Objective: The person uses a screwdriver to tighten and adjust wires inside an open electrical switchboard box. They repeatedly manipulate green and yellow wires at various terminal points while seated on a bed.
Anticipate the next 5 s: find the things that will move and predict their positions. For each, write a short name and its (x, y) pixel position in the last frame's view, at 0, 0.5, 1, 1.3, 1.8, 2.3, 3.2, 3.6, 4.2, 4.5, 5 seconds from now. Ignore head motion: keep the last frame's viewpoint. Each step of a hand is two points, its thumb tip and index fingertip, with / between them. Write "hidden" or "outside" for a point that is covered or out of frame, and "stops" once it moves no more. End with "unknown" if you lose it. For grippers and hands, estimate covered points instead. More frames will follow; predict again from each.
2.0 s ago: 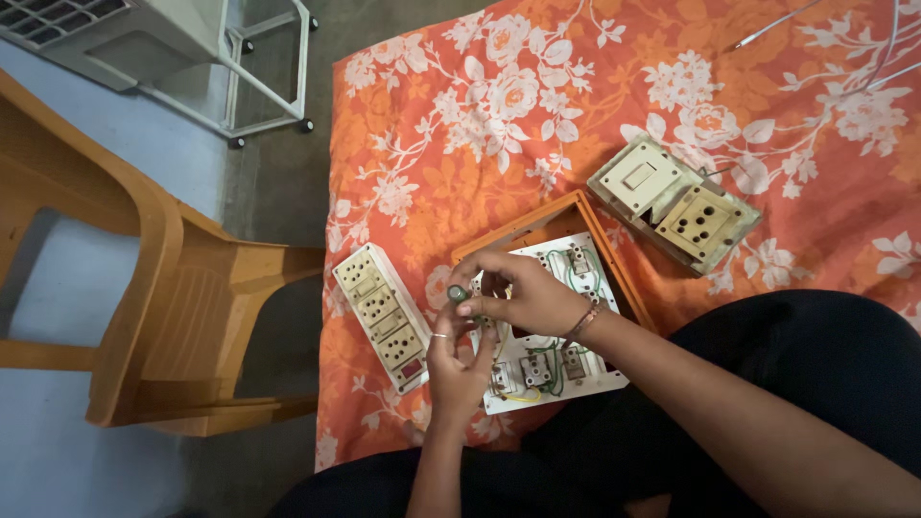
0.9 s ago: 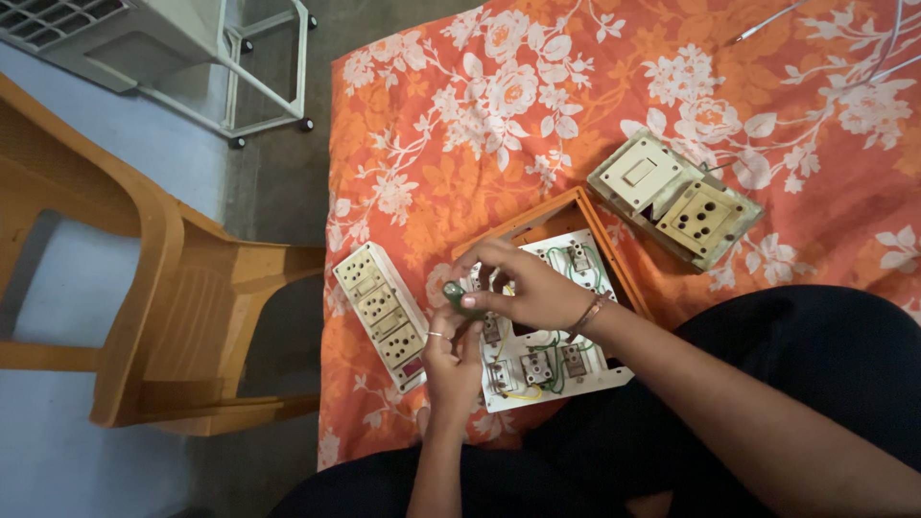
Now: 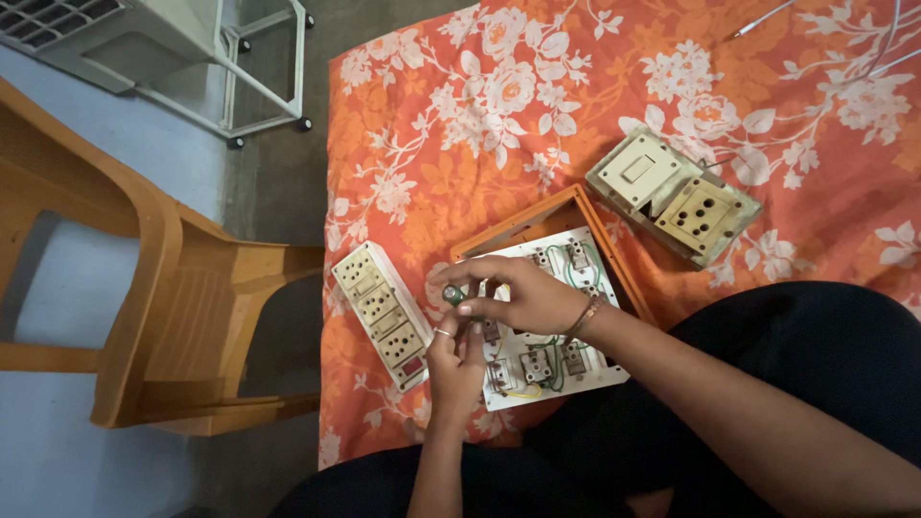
green screwdriver: (458, 298) (461, 292) (461, 298) (464, 293) (474, 285) (460, 298) (505, 245) (503, 249) (488, 270) (485, 271) (477, 284)
white wired switchboard panel: (547, 319) (547, 320) (546, 318) (543, 320) (534, 323) (525, 328) (542, 328) stops
left hand: (479, 326)/(474, 302) (481, 326)/(469, 299) (483, 323)/(469, 297) (482, 324)/(476, 301) (469, 322)/(468, 309) (481, 329)/(464, 313) (463, 336)/(460, 309) (480, 337)/(472, 330) stops
right hand: (461, 314)/(438, 280) (462, 310)/(448, 280) (459, 318)/(455, 279) (460, 310)/(446, 287) (456, 320)/(448, 275) (453, 320)/(453, 291) (509, 231)/(509, 210) (509, 227)/(507, 208) (487, 267)/(483, 246) (484, 273)/(476, 251) (478, 298)/(466, 273)

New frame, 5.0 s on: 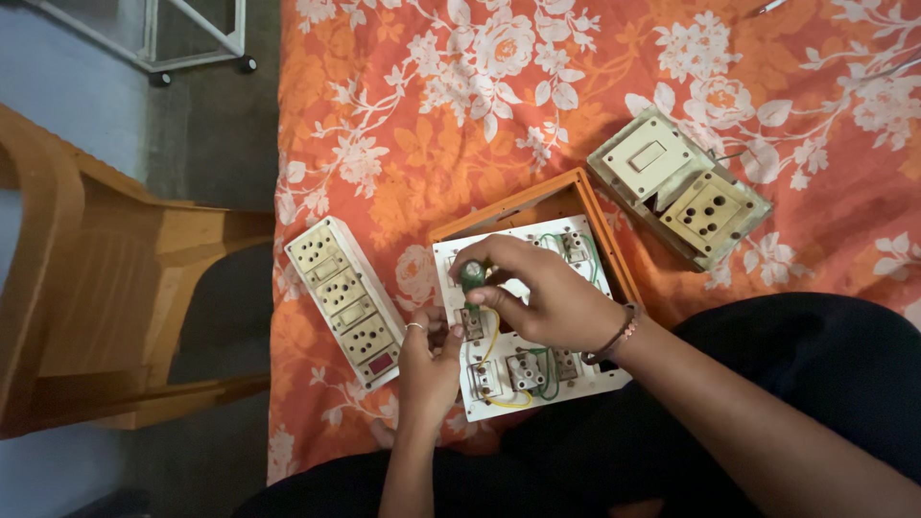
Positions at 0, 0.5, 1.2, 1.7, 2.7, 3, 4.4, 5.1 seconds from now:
green screwdriver: (472, 283) (474, 294) (465, 302) (458, 292) (450, 317) (463, 331) (643, 279) (635, 277)
white wired switchboard panel: (530, 318) (531, 317) (535, 313) (542, 318) (519, 347) (511, 375) (521, 317) (518, 305)
left hand: (460, 326)/(451, 316) (458, 325)/(453, 317) (437, 320)/(433, 307) (457, 316)/(439, 287) (445, 312)/(452, 294) (447, 334)/(440, 304) (441, 321)/(445, 310) (439, 305)/(430, 295)
right hand: (472, 299)/(459, 269) (480, 317)/(462, 283) (460, 334)/(460, 293) (441, 322)/(465, 285) (433, 331)/(435, 299) (460, 324)/(472, 292) (694, 234)/(688, 228) (670, 250)/(659, 235)

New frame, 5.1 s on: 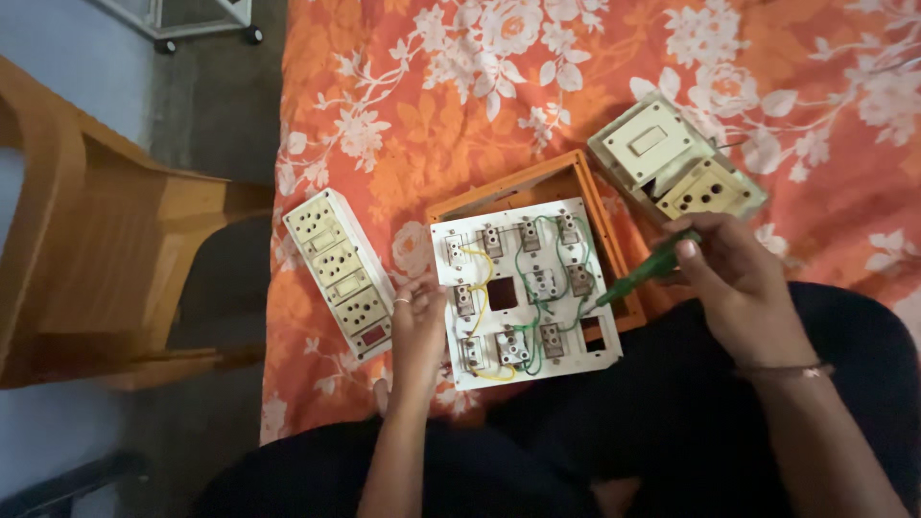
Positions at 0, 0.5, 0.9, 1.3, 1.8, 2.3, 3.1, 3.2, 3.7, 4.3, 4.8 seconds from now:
green screwdriver: (643, 270) (637, 261) (636, 256) (611, 287) (594, 299) (573, 312) (554, 311) (558, 314) (568, 320) (556, 317) (558, 305)
white wired switchboard panel: (522, 294) (520, 285) (520, 279) (517, 275) (517, 274) (519, 276) (517, 273) (517, 273) (522, 300) (527, 317) (528, 320)
left hand: (441, 290)/(432, 280) (451, 289)/(437, 275) (455, 292)/(437, 274) (455, 292)/(438, 272) (457, 291)/(440, 272) (457, 292)/(439, 271) (450, 281)/(419, 254) (468, 281)/(447, 255) (556, 333)/(554, 316) (572, 349)/(552, 316) (562, 338)/(559, 321)
right hand: (682, 245)/(671, 230) (684, 243)/(672, 228) (682, 242)/(672, 227) (652, 273)/(640, 254) (628, 300)/(610, 273) (607, 326)/(579, 297) (548, 337)/(553, 302) (546, 340)/(565, 301) (558, 343)/(563, 292) (568, 319)/(553, 293) (566, 319)/(564, 290)

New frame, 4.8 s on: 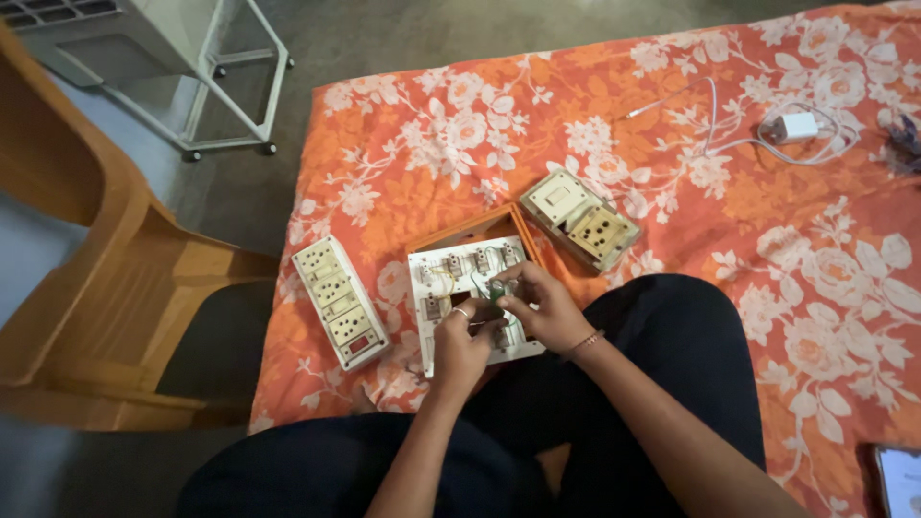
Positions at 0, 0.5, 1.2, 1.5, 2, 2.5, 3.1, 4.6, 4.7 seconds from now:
green screwdriver: (497, 295) (506, 297) (577, 287) (578, 284) (585, 287) (571, 280) (602, 255) (506, 245) (504, 244)
white wired switchboard panel: (475, 305) (479, 310) (486, 320) (488, 319) (445, 325) (458, 333) (449, 320) (435, 277) (435, 277)
left hand: (500, 321)/(498, 308) (506, 320)/(501, 304) (433, 337)/(428, 345) (434, 339)/(430, 341) (375, 318)/(379, 317) (395, 312)/(398, 314) (368, 287)/(372, 276) (411, 263)/(414, 255) (412, 263)/(414, 255)
right hand: (502, 304)/(500, 284) (509, 299)/(503, 279) (585, 250)/(566, 261) (586, 249)/(567, 255) (598, 251)/(577, 251) (584, 246)/(569, 246) (636, 229)/(624, 221) (522, 249)/(526, 230) (521, 248)/(526, 230)

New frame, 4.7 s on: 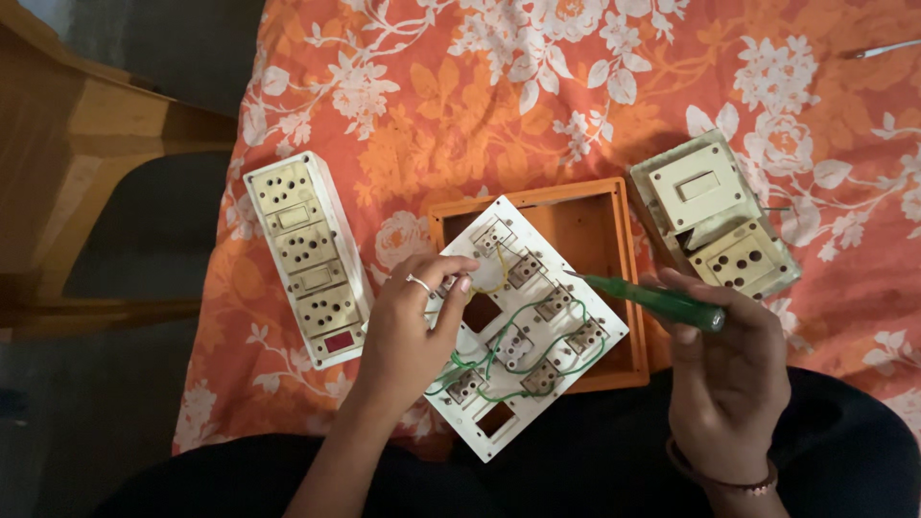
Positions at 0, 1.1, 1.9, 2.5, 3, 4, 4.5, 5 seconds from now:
green screwdriver: (648, 298) (669, 306) (679, 317) (672, 321) (621, 359) (586, 379) (591, 384) (588, 388)
white wired switchboard panel: (508, 328) (511, 329) (512, 324) (515, 337) (508, 353) stops
left hand: (465, 282)/(471, 266) (465, 280)/(471, 262) (466, 277)/(471, 259) (464, 281)/(469, 265) (458, 293)/(463, 275) (466, 288)/(472, 269) (554, 421)/(563, 376) (551, 397)/(565, 367)
right hand: (682, 322)/(701, 288) (708, 321)/(730, 286) (705, 323)/(723, 284) (710, 320)/(721, 283) (646, 356)/(646, 321) (586, 392)/(593, 358) (563, 403)/(599, 361) (597, 399)/(579, 365)

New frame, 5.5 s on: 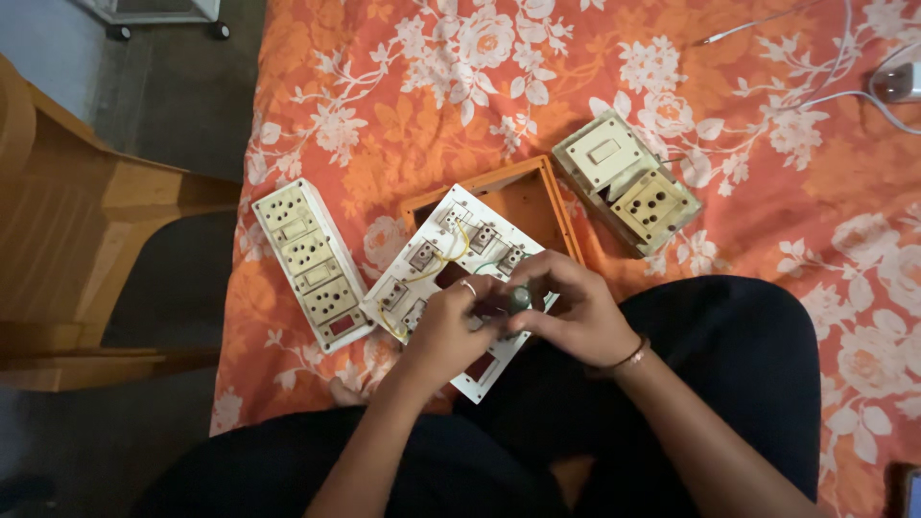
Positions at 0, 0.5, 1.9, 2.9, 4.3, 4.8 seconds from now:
green screwdriver: (515, 301) (515, 294) (521, 303) (521, 309) (535, 305) (525, 300)
white wired switchboard panel: (465, 292) (464, 302) (474, 323) (474, 311) (478, 317) (472, 309)
left hand: (514, 319)/(509, 290) (522, 328)/(506, 292) (532, 337)/(514, 310) (519, 325)/(522, 302) (532, 329)/(530, 307) (520, 320)/(525, 299)
right hand: (513, 320)/(511, 281) (518, 315)/(519, 279) (519, 322)/(525, 290) (539, 302)/(516, 278) (549, 293)/(527, 277) (539, 301)/(527, 268)

